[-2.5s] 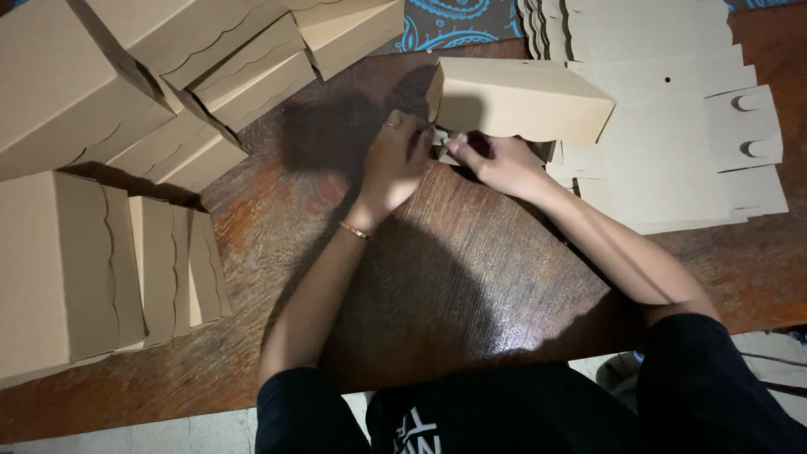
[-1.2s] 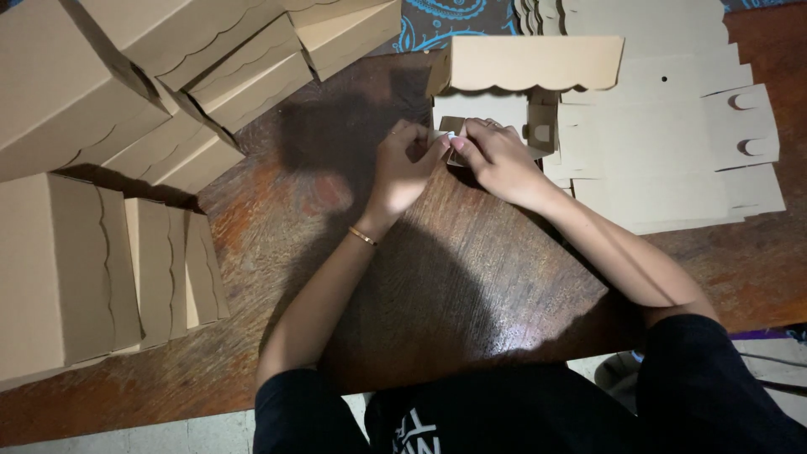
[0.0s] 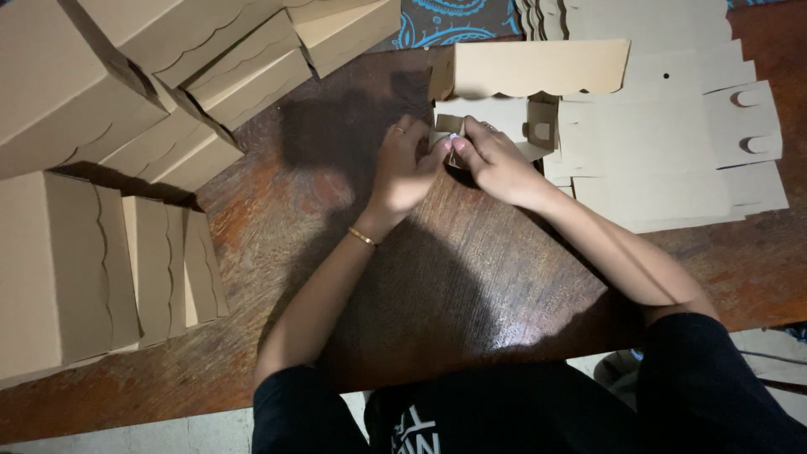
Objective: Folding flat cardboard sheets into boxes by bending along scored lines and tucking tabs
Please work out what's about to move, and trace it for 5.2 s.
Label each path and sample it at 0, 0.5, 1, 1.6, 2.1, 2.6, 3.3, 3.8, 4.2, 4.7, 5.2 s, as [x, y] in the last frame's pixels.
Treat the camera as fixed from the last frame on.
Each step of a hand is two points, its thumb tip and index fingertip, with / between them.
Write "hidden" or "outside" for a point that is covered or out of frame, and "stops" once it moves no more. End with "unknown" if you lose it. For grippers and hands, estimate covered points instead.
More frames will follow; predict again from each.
folded cardboard box with scalloped lid: [514, 103] [518, 105] [527, 108] [538, 109] [532, 110] [533, 117] [529, 134] [495, 146] [476, 129] [469, 119] [461, 112]
left hand: [448, 143]/[430, 145] [450, 138]/[432, 139] [454, 138]/[434, 143] [452, 136]/[437, 137] [451, 137]/[444, 145] [456, 141]/[441, 146] [450, 155]/[429, 149] [425, 186]/[397, 200] [417, 185]/[391, 203] [439, 184]/[419, 153] [385, 117]/[392, 85]
right hand: [456, 139]/[462, 150] [459, 140]/[456, 148] [455, 141]/[441, 133] [463, 141]/[461, 145] [463, 144]/[461, 149] [464, 156]/[459, 154] [449, 165]/[443, 150] [438, 192]/[431, 177] [538, 71]/[541, 75] [517, 92]/[523, 57] [522, 98]/[510, 75]

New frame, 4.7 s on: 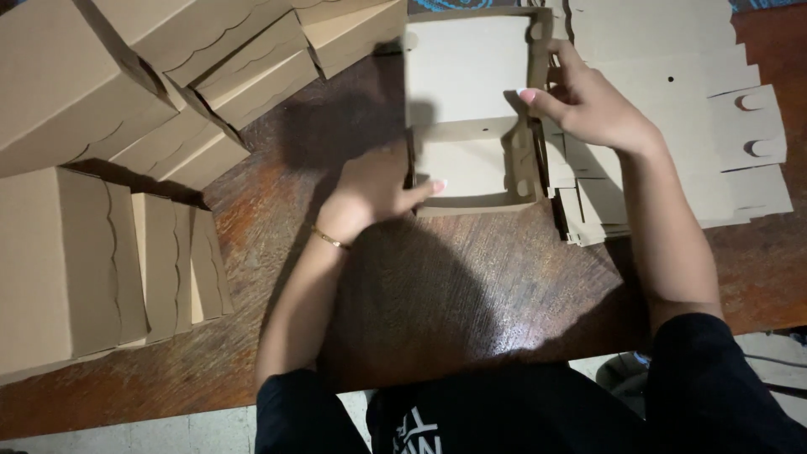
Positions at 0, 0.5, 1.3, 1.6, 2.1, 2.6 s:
folded cardboard box with scalloped lid: [474, 120] [467, 113] [455, 125] [453, 126] stops
left hand: [444, 185]/[424, 154] [391, 117]/[398, 85] [348, 118]/[390, 71] [451, 137]/[426, 82] [452, 150]/[429, 100] [450, 153]/[431, 101]
right hand: [523, 93]/[529, 59] [527, 99]/[516, 76] [550, 107]/[501, 47] [481, 119]/[467, 68] [457, 147]/[453, 97] [455, 152]/[452, 100]

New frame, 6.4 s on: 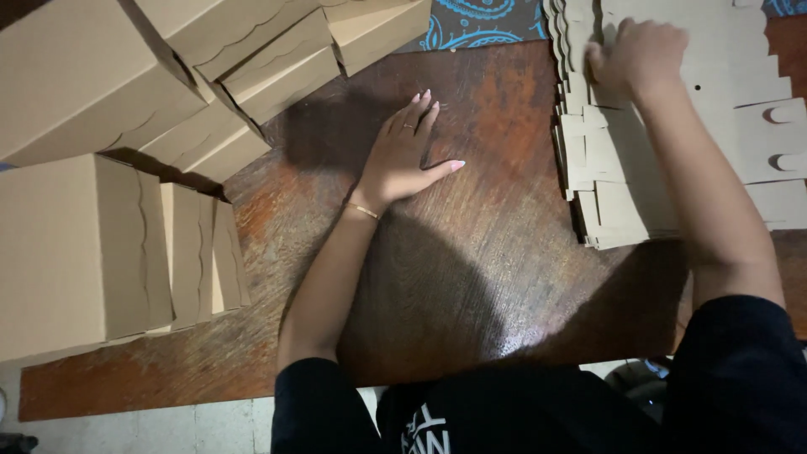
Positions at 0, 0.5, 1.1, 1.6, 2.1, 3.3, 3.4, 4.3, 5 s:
flat die-cut cardboard sheet: [694, 101] [692, 126] [689, 164] [468, 212] [452, 193] [469, 196] stops
left hand: [459, 164]/[436, 104] [457, 168]/[436, 107] [451, 140]/[436, 98] [414, 116]/[414, 81] [389, 119]/[386, 79] [488, 253]/[465, 173] [487, 255]/[465, 172] [480, 252]/[451, 169] [484, 251]/[451, 167]

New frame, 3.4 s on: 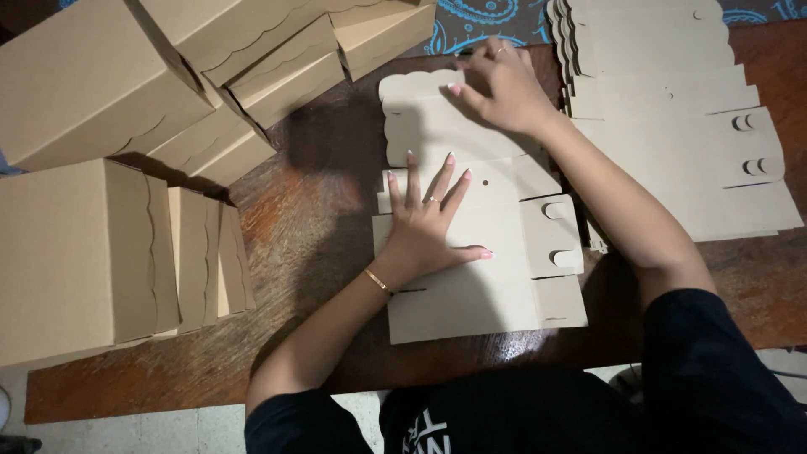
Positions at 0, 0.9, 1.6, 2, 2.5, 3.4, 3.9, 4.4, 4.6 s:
flat die-cut cardboard sheet: [472, 199] [469, 203] [469, 204] [471, 201] [475, 200] [473, 230] [472, 230] [470, 222] [469, 222]
left hand: [489, 257]/[467, 175] [482, 255]/[453, 172] [486, 253]/[453, 170] [489, 250]/[457, 173] [503, 271]/[473, 191] [489, 261]/[476, 236] [476, 269]/[485, 245] [509, 237]/[476, 230] [508, 238]/[479, 217]
right hand: [452, 89]/[460, 65] [429, 149]/[438, 104] [416, 141]/[409, 100] [468, 135]/[463, 88] [494, 85]/[484, 71] [442, 200]/[426, 167] [436, 205]/[431, 169] [476, 214]/[485, 158] [482, 245]/[477, 157]

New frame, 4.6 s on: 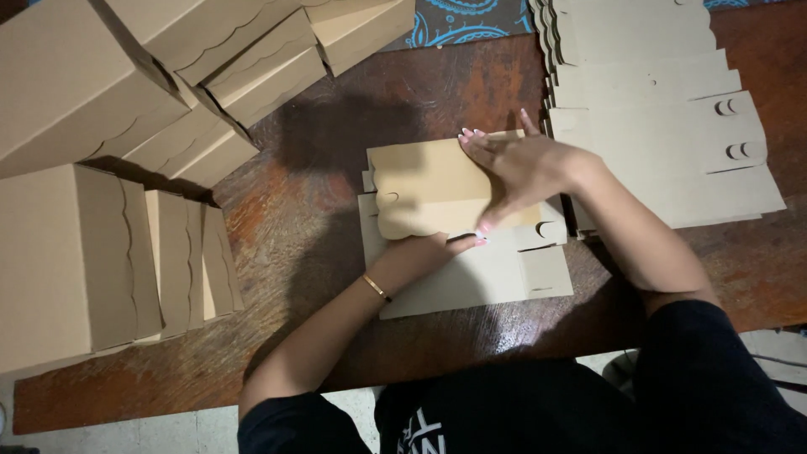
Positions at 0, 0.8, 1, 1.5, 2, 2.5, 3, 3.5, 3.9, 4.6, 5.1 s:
flat die-cut cardboard sheet: [459, 217] [455, 180] [455, 178] [457, 172] [455, 167] [454, 175] [450, 164] [446, 141] stops
left hand: [498, 232]/[469, 212] [492, 331]/[497, 233] [499, 315]/[495, 249] [483, 230]/[486, 225] [479, 234]/[461, 209] [404, 182]/[436, 167] [360, 201]/[391, 178] [392, 198]/[352, 150] [391, 196]/[349, 143] stops
right hand: [473, 240]/[465, 151] [506, 138]/[509, 86] [510, 156]/[513, 102] [513, 194]/[499, 143] [463, 276]/[431, 225] [454, 273]/[435, 226] [463, 228]/[442, 230] [431, 187]/[426, 139] stops

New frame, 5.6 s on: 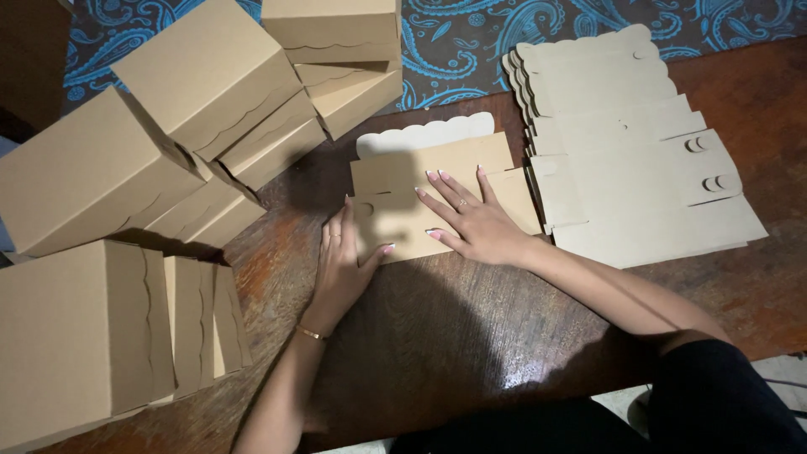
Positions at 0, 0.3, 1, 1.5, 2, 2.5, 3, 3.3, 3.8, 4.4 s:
flat die-cut cardboard sheet: [438, 192] [438, 191] [447, 228] [448, 257] [449, 258] [452, 259] [455, 262] [455, 261] [457, 262] [461, 264]
left hand: [390, 250]/[349, 199] [386, 245]/[344, 191] [342, 277]/[360, 273] [377, 245]/[351, 204] [385, 208]/[337, 168] [382, 186]/[362, 143] [374, 194]/[364, 141] [375, 192]/[370, 146] [378, 193]/[365, 143] [385, 194]/[372, 146]
right hand: [430, 235]/[420, 197] [430, 233]/[420, 188] [591, 73]/[575, 57] [483, 162]/[492, 132] [483, 169]/[481, 131] [483, 169]/[474, 135] [483, 172]/[477, 138] [482, 173]/[476, 132] [483, 173]/[477, 123] [482, 172]/[472, 134]

